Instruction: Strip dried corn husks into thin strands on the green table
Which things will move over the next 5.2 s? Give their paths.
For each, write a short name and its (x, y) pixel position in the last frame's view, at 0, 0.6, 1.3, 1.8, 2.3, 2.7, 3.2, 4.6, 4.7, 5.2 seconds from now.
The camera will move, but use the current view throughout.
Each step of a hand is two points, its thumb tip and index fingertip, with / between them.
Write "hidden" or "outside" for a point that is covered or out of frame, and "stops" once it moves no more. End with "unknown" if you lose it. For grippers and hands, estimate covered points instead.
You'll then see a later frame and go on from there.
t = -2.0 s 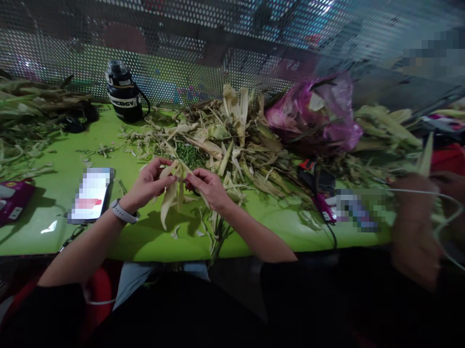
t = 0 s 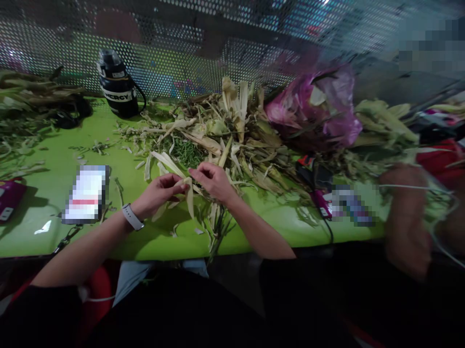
knotted bunch of pale corn husk strips: (186, 182) (182, 173) (182, 175) (179, 183) (178, 181) (177, 181) (177, 178) (177, 181) (175, 182) (174, 178)
left hand: (188, 186)/(184, 187) (178, 173)/(176, 178) (181, 179)/(183, 184) (182, 190)/(183, 193) (182, 184)/(185, 188) (177, 176)/(183, 179) (178, 178)/(183, 182) (182, 179)/(183, 181) (183, 181)/(184, 181) (181, 175)/(181, 172)
right hand: (188, 173)/(199, 180) (182, 180)/(188, 188) (187, 179)/(193, 186) (184, 182)/(184, 178) (183, 192)/(182, 180) (181, 192)/(187, 177) (180, 191)/(175, 169) (180, 195)/(173, 191) (178, 205)/(170, 202) (175, 192)/(183, 189)

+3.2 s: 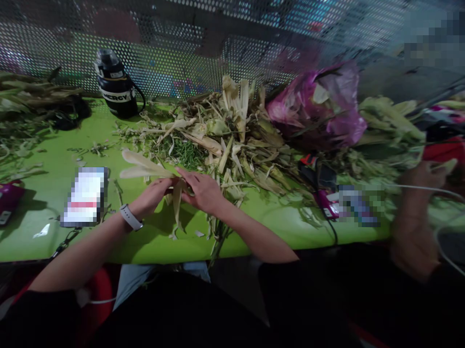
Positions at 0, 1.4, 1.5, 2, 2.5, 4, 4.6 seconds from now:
left hand: (178, 179)/(183, 184) (182, 181)/(183, 183) (183, 183)/(184, 183) (181, 177)/(181, 174) (182, 179)/(183, 176) (173, 180)/(177, 176) (173, 184)/(181, 182)
right hand: (180, 193)/(174, 170) (180, 197)/(173, 193) (178, 207)/(170, 204) (175, 194)/(183, 191) (185, 183)/(191, 187) (179, 194)/(184, 198) (180, 195)/(187, 196)

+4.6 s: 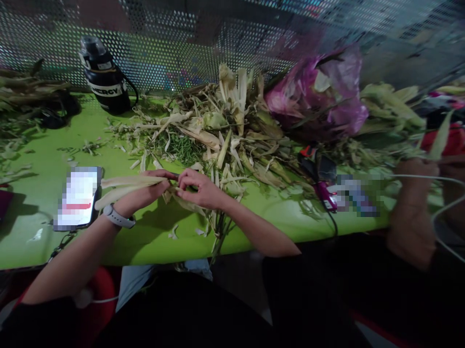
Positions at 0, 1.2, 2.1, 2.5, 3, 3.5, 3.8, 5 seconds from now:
knotted bunch of pale corn husk strips: (169, 184) (171, 183) (174, 175) (177, 175) (176, 175) (185, 181) (187, 178) (180, 183)
left hand: (170, 182)/(178, 180) (168, 183)/(175, 178) (173, 175)/(172, 175) (177, 176)/(179, 175) (178, 177)/(179, 183) (185, 184)/(182, 195) (184, 183)/(183, 189) (182, 181)/(179, 190)
right hand: (178, 194)/(184, 195) (174, 192)/(180, 195) (175, 182)/(179, 187) (175, 182)/(178, 186) (180, 178)/(185, 176) (190, 168)/(195, 168) (189, 175)/(195, 172) (183, 192)/(180, 184)

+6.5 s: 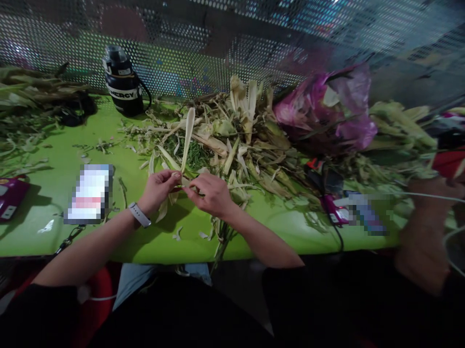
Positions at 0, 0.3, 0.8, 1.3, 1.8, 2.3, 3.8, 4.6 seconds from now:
knotted bunch of pale corn husk strips: (182, 178) (182, 180) (184, 182) (180, 174) (189, 179) (191, 173) (180, 171) (175, 173)
left hand: (185, 175)/(184, 178) (185, 176)/(186, 179) (187, 177)/(187, 178) (178, 174)/(180, 171) (184, 183)/(186, 181) (186, 175)/(188, 176) (179, 167)/(173, 173) (175, 170)/(171, 174)
right hand: (187, 188)/(194, 190) (170, 204)/(175, 205) (177, 198)/(181, 201) (188, 193)/(184, 188) (195, 178)/(191, 180) (198, 171)/(197, 173) (197, 176)/(190, 171) (193, 185)/(187, 179)

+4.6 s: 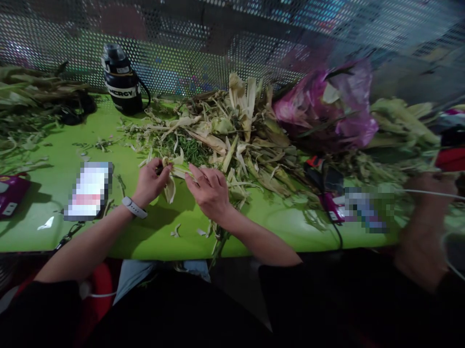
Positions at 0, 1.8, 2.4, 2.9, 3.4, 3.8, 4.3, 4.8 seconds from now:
knotted bunch of pale corn husk strips: (173, 170) (177, 177) (181, 179) (183, 173) (184, 174) stops
left hand: (173, 167)/(169, 171) (179, 174)/(175, 179) (181, 179)/(176, 186) (183, 177)/(180, 180) (184, 179)/(181, 179) (187, 180)/(178, 166) (189, 185)/(189, 181) (190, 185)/(188, 188)
right hand: (190, 182)/(184, 177) (187, 185)/(176, 177) (208, 166)/(195, 173) (192, 178)/(195, 183) (192, 178)/(196, 187) (190, 178)/(190, 181) (189, 177)/(192, 174) (192, 177)/(191, 174)

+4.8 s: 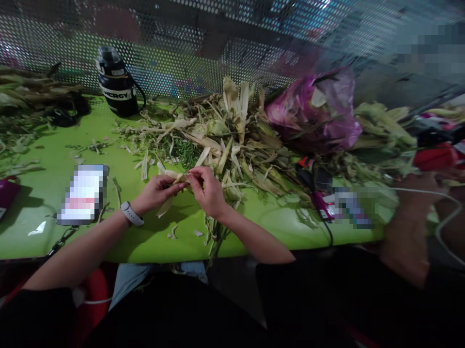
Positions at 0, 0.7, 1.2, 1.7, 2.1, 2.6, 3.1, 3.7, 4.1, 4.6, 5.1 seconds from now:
knotted bunch of pale corn husk strips: (182, 179) (198, 216) (195, 217) (183, 199) (174, 171) (171, 173) (162, 171) (171, 180) (171, 178) (170, 189) (171, 190)
left hand: (186, 187)/(185, 190) (197, 220)/(184, 226) (197, 225)/(195, 231) (193, 195)/(191, 207) (178, 171)/(183, 173) (179, 172)/(182, 172) (170, 165)/(173, 169) (180, 175)/(182, 179) (178, 173)/(178, 184) (183, 189)/(183, 184) (175, 189)/(172, 179)
right hand: (189, 179)/(187, 176) (183, 180)/(186, 182) (189, 170)/(189, 170) (183, 183)/(192, 186) (238, 161)/(233, 161) (173, 192)/(181, 202) (169, 207)/(183, 211) (187, 168)/(187, 185) (190, 170)/(194, 187) (166, 201)/(161, 183) (156, 201)/(141, 197)

